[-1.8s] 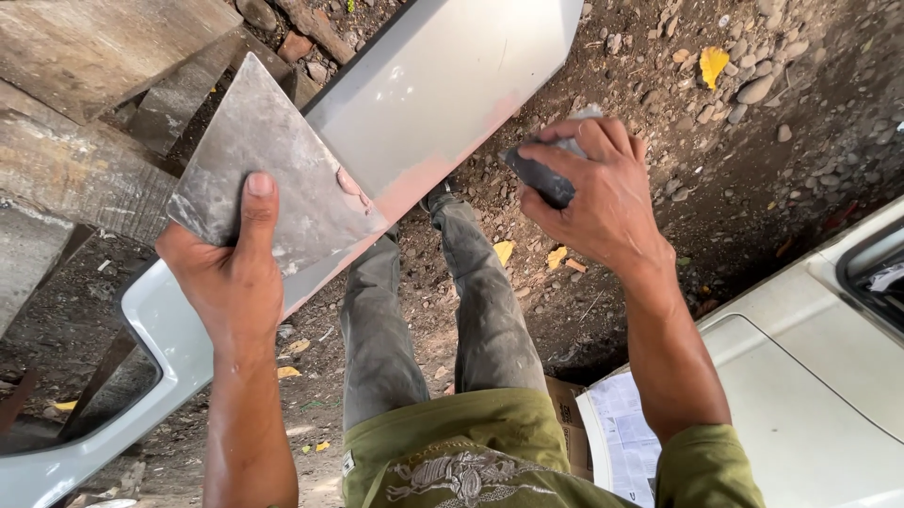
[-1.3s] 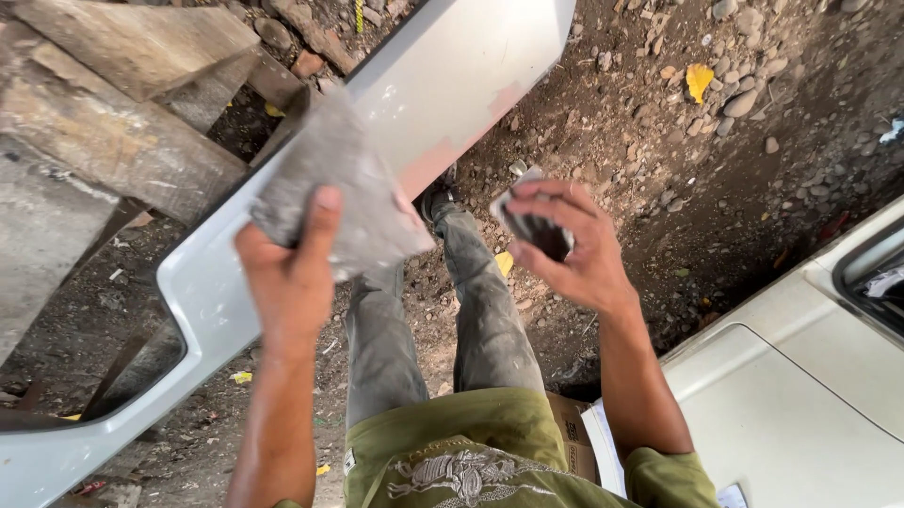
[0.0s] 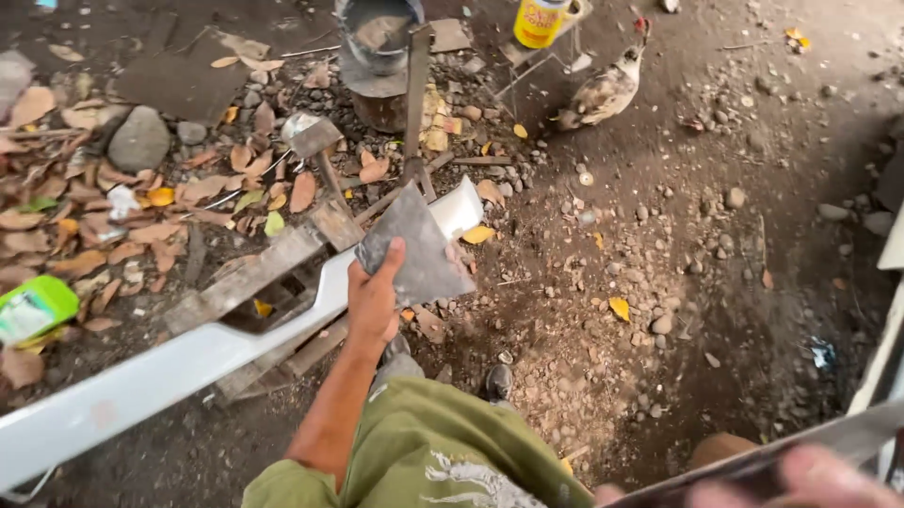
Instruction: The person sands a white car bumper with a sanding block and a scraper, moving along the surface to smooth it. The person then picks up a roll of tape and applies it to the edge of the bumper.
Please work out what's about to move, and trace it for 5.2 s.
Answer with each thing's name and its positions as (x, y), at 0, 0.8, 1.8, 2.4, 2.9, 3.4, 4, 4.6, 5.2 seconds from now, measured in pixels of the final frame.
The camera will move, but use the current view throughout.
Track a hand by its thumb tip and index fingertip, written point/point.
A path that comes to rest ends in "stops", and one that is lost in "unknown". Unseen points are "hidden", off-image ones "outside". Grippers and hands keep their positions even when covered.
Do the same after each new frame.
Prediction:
large metal scraper: (420, 251) (449, 345) (428, 341) (401, 334) (411, 364) (433, 354) (411, 328) (390, 343) (403, 361)
small dark scraper: hidden (498, 305) (473, 326) (425, 371) (448, 343) (446, 322) (473, 348) (416, 373) (417, 336)
left hand: (397, 243)/(401, 240) (413, 329)/(420, 308) (400, 339)/(384, 317) (317, 351)/(382, 287) (412, 360)/(381, 297) (470, 384)/(401, 299) (400, 337)/(381, 299) (334, 370)/(380, 296) (376, 374)/(398, 304)

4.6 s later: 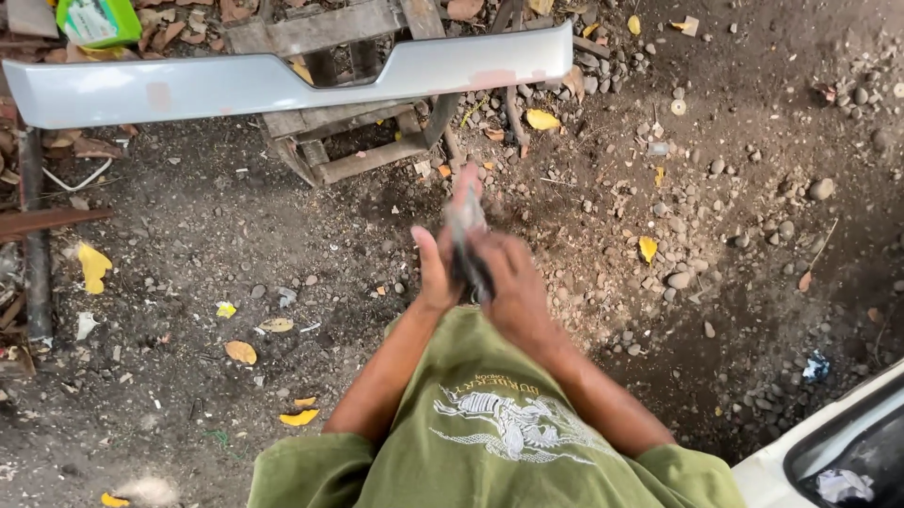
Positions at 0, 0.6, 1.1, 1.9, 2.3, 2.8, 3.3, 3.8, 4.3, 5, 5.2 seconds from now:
large metal scraper: (465, 226) (468, 251) (437, 237) (563, 233) (514, 233) (496, 244) (539, 234) (544, 215) (449, 17) outside outside
small dark scraper: (475, 268) (487, 232) (463, 290) (491, 255) (509, 265) (530, 229) (492, 255) (507, 217) hidden hidden hidden
white car bumper panel: (275, 85) (275, 85) (275, 85) (275, 85) (275, 85) (275, 85) (275, 85) (275, 85) (275, 85) (275, 85) (218, 92)
left hand: (403, 231)/(466, 173) (447, 250)/(484, 190) (434, 214)/(439, 173) (497, 254)/(486, 206) (455, 240)/(504, 182) (521, 262)/(495, 204) (502, 235)/(492, 184) (495, 208)/(481, 170) (401, 272)/(406, 286) (352, 232)/(345, 230) (355, 192)/(350, 195)
right hand: (480, 283)/(480, 232) (484, 253)/(491, 219) (478, 286)/(470, 258) (528, 264)/(549, 229) (496, 281)/(500, 255) (528, 237)/(529, 218) (567, 222)/(569, 239) (567, 234)/(560, 231) (503, 47)/(506, 43) (433, 65)/(430, 54) (396, 150)/(387, 123)

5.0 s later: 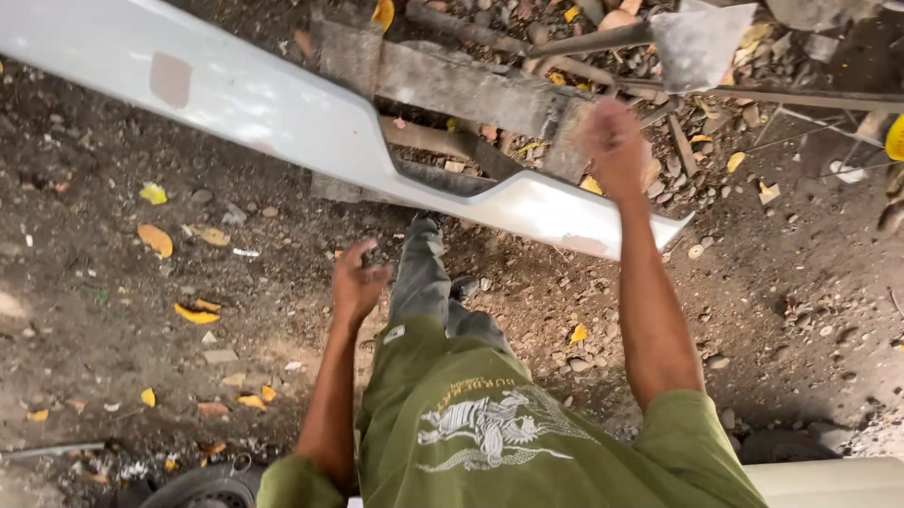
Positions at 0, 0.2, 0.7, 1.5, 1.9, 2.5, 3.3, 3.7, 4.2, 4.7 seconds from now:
white car bumper panel: (346, 138) (335, 141) (321, 156) outside outside outside outside outside outside outside
left hand: (382, 261)/(372, 245) (410, 222)/(398, 206) (427, 207)/(401, 195) (554, 452)/(552, 443) outside outside outside outside outside outside
right hand: (592, 133)/(598, 114) (487, 208)/(492, 160) (495, 236)/(501, 223) (596, 473)/(608, 499) outside outside outside outside outside outside

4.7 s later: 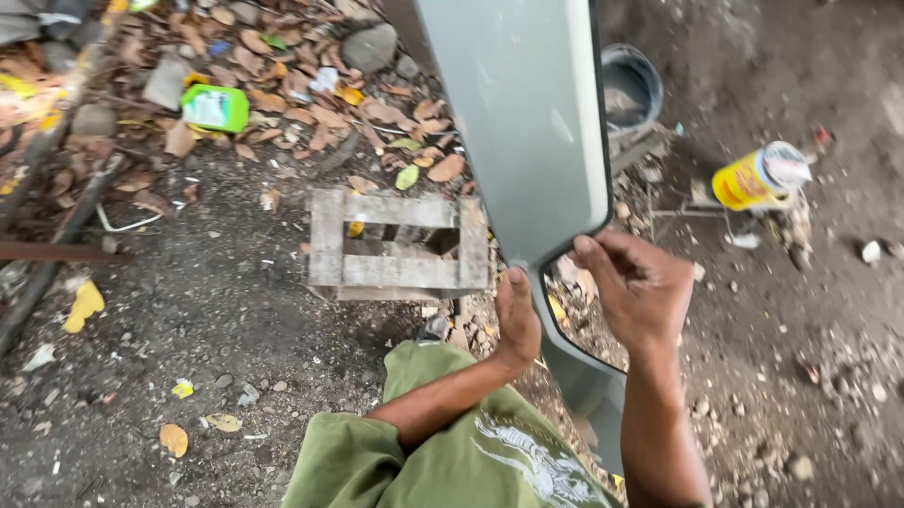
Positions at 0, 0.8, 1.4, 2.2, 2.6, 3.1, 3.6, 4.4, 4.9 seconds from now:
white car bumper panel: (537, 190) (350, 219) (327, 241) (317, 256) (318, 252) (425, 251) stops
left hand: (510, 277)/(534, 283) (370, 273)/(391, 267) (346, 277)/(375, 288) (335, 290)/(349, 309) (328, 287)/(342, 306) (366, 293)/(354, 310) outside outside outside
right hand: (578, 246)/(581, 235) (441, 291)/(441, 284) (524, 391)/(524, 389) (528, 454)/(524, 458) (522, 461)/(519, 471) (530, 476)/(525, 479) outside outside (676, 507)/(667, 500)

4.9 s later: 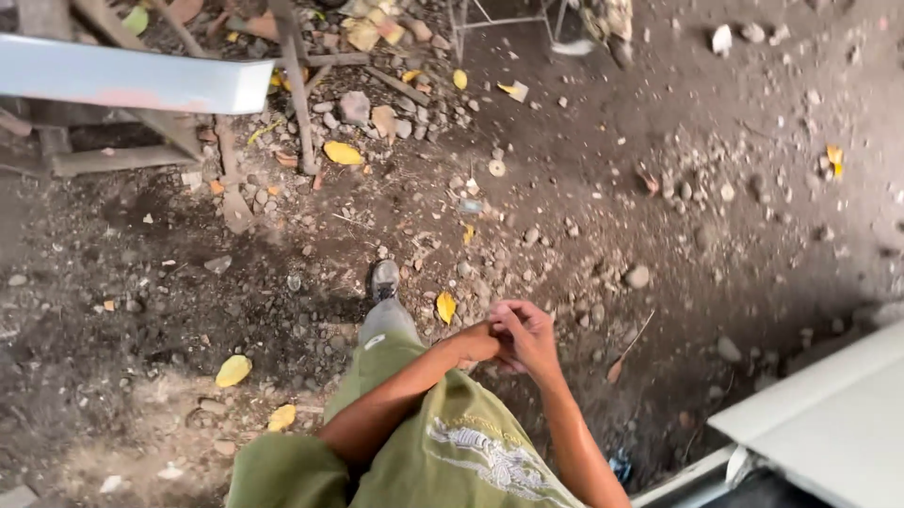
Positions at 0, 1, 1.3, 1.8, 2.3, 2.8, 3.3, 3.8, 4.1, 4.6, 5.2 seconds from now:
roll of masking tape: hidden outside outside outside (359, 6) (175, 236) outside outside outside outside outside
left hand: (512, 351)/(523, 348) (416, 114)/(412, 119) (392, 104)/(399, 121) (395, 108)/(396, 110) (387, 47)/(367, 39) (248, 246)/(239, 241) (117, 328)/(112, 327) outside outside outside outside
right hand: (502, 308)/(496, 305) (405, 47)/(405, 46) outside outside (403, 61)/(373, 39) (270, 248)/(216, 227) (141, 324)/(92, 294) (24, 313)/(17, 297) outside/(8, 273) outside outside

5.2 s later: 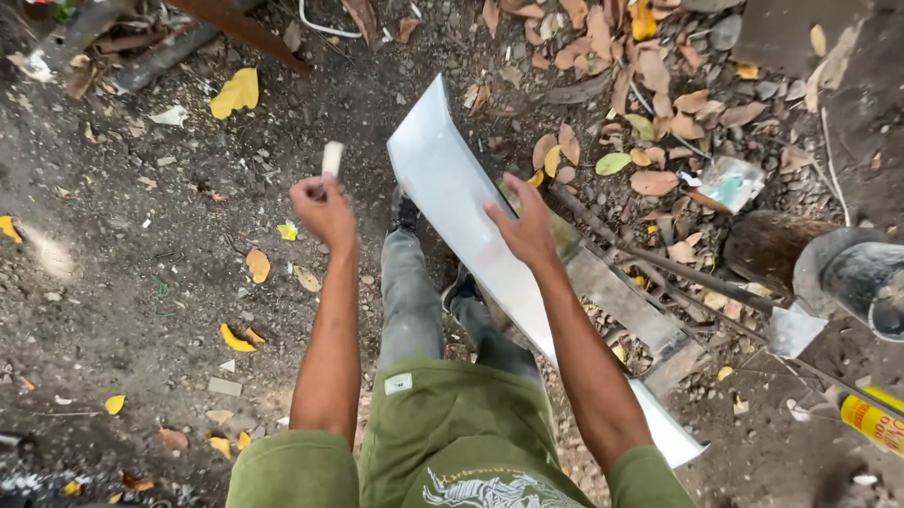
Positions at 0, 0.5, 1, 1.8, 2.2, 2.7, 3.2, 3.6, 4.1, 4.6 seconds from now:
white car bumper panel: (516, 275) (494, 248) (483, 217) (491, 185) (496, 177) (524, 184) stops
roll of masking tape: (332, 161) (405, 99) (405, 77) (423, 48) (426, 45) (431, 7) (508, 67) (507, 129) stops
left hand: (329, 176)/(322, 182) (405, 114)/(397, 120) (409, 101)/(402, 109) (426, 83)/(418, 89) (426, 79)/(419, 85) (423, 45)/(413, 45) (493, 41)/(488, 37) (494, 63)/(490, 56) (492, 57)/(487, 53) (491, 55)/(487, 50)
right hand: (485, 206)/(504, 176) (460, 136)/(467, 145) (501, 117)/(503, 120) (525, 84)/(518, 111) (505, 86)/(499, 108) (525, 142)/(549, 110) (511, 84)/(528, 54) (496, 103)/(496, 90) stops

